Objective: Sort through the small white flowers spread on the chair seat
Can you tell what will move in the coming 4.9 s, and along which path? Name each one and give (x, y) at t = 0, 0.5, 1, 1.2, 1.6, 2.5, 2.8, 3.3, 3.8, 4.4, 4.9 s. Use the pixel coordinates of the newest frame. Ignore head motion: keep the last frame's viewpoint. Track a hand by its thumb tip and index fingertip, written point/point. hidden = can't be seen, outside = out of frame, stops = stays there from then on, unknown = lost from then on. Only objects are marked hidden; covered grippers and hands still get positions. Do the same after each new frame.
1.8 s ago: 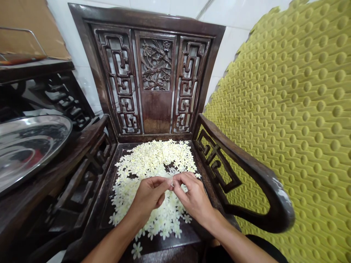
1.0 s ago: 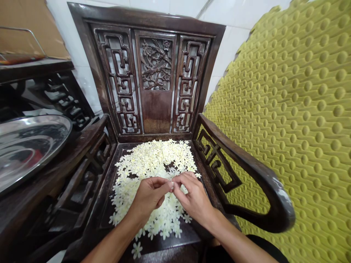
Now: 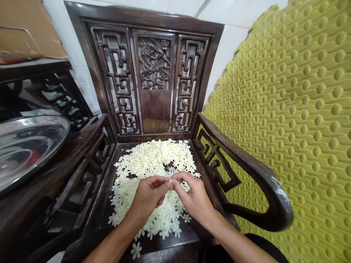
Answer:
small white flower: (171, 181) (169, 181) (170, 182) (172, 181) (173, 182) (171, 182) (165, 178) (169, 179) (169, 176) (157, 188) (161, 189)
left hand: (172, 182)/(172, 185) (171, 182)/(171, 185) (171, 182)/(170, 184) (172, 181)/(172, 184) (173, 183)/(173, 182) (171, 184)/(170, 187) (164, 178)/(164, 184) (171, 181)/(170, 182) (164, 173)/(167, 176) (150, 165)/(165, 167) (158, 168)/(173, 169)
right hand: (175, 181)/(172, 184) (174, 181)/(172, 185) (173, 182)/(171, 188) (175, 182)/(173, 188) (177, 181)/(176, 189) (175, 179)/(174, 188) (181, 174)/(181, 183) (174, 179)/(174, 187) (179, 178)/(178, 184) (165, 193)/(162, 191) (164, 194)/(162, 192)

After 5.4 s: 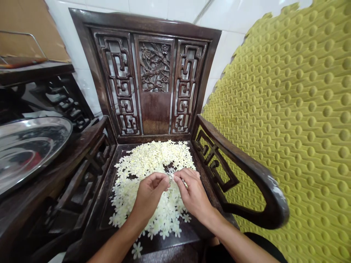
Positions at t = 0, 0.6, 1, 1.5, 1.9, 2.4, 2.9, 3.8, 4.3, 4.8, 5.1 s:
small white flower: (171, 178) (173, 178) (173, 179) (171, 180) (169, 180) (164, 174) (170, 177) (170, 180) (172, 182) (168, 178) (172, 181)
left hand: (170, 178)/(170, 181) (174, 181)/(173, 181) (174, 181)/(173, 182) (171, 182)/(172, 183) (170, 181)/(169, 183) (162, 174)/(163, 177) (165, 177)/(165, 179) (172, 184)/(172, 187) (174, 185)/(172, 183) (165, 181)/(164, 177) (178, 186)/(176, 186)
right hand: (177, 176)/(174, 183) (177, 178)/(173, 182) (177, 179)/(174, 184) (176, 180)/(172, 185) (174, 182)/(174, 186) (182, 177)/(182, 184) (178, 176)/(181, 186) (173, 181)/(171, 185) (175, 178)/(174, 187) (175, 177)/(172, 177) (176, 179)/(170, 177)

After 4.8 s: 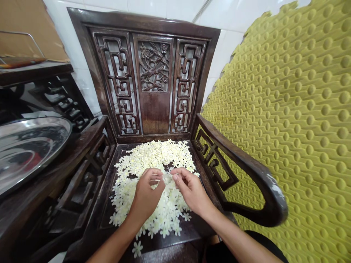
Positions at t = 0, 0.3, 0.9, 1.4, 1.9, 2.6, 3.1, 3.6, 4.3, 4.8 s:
small white flower: (167, 178) (171, 181) (172, 185) (172, 181) (168, 184) (173, 181) (173, 182) (173, 182) (172, 182) (168, 180)
left hand: (164, 180)/(164, 177) (177, 186)/(175, 185) (181, 192)/(180, 190) (172, 181)/(171, 183) (170, 183)/(167, 182) (174, 184)/(172, 182) (173, 182)/(174, 183) (174, 183)/(174, 182) (172, 183)/(172, 184) (167, 181)/(168, 184)
right hand: (174, 176)/(171, 176) (175, 178)/(169, 177) (174, 181)/(167, 177) (177, 173)/(173, 182) (172, 184)/(170, 190) (177, 180)/(174, 185) (178, 181)/(176, 186) (178, 181)/(176, 186) (177, 182)/(176, 187) (174, 182)/(171, 181)

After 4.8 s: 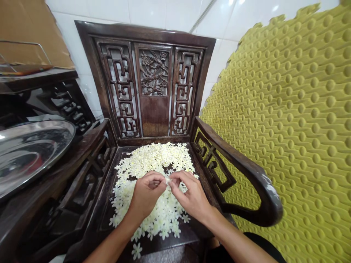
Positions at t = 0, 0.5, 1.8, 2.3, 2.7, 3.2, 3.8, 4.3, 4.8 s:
small cream-white flower: hidden hidden hidden hidden hidden hidden (154, 170) (155, 168) (164, 183)
left hand: (166, 182)/(167, 185) (167, 183)/(169, 186) (146, 200)/(148, 197) (148, 209)/(151, 202) (151, 203)/(151, 197) (154, 205)/(153, 200) (153, 206)/(153, 200) (151, 187)/(153, 179) (164, 182)/(161, 180)
right hand: (173, 183)/(170, 181) (174, 183)/(172, 186) (180, 174)/(176, 172) (154, 172)/(151, 170) (159, 168)/(158, 172) (157, 173)/(152, 174) (156, 174)/(154, 172) (156, 170)/(159, 173) (166, 186)/(165, 189)

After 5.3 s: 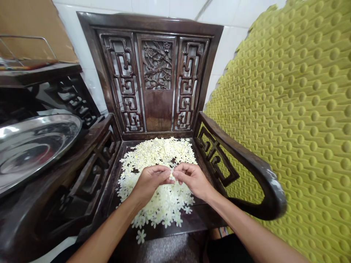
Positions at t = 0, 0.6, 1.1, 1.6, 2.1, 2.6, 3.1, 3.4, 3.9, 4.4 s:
left hand: (171, 172)/(172, 173) (173, 172)/(173, 171) (174, 176)/(175, 169) (175, 178)/(178, 169) (167, 174)/(174, 169) (173, 179)/(174, 169) (173, 176)/(175, 167) (176, 178)/(178, 171) (176, 177)/(173, 171) (173, 176)/(174, 168)
right hand: (173, 173)/(174, 178) (174, 170)/(174, 174) (175, 172)/(172, 175) (175, 178)/(177, 178) (174, 174)/(173, 171) (174, 182)/(174, 178) (175, 178)/(177, 181) (176, 174)/(175, 180) (178, 169)/(173, 179) (174, 172)/(169, 176)

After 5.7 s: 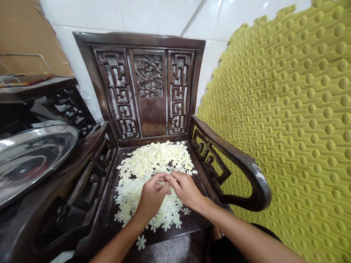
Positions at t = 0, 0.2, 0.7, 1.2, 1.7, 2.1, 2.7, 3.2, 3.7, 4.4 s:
left hand: (171, 181)/(170, 177) (168, 180)/(168, 180) (167, 180)/(170, 182) (171, 183)/(172, 183) (166, 179)/(167, 180) (170, 180)/(171, 183) (167, 177)/(165, 179) (170, 178)/(168, 183) (173, 186)/(173, 186) (171, 179)/(168, 185)
right hand: (167, 176)/(172, 187) (166, 177)/(169, 184) (167, 176)/(169, 186) (168, 174)/(170, 191) (171, 169)/(171, 186) (170, 176)/(175, 190) (171, 169)/(172, 183) (168, 175)/(170, 183) (169, 174)/(177, 187) (167, 178)/(170, 182)

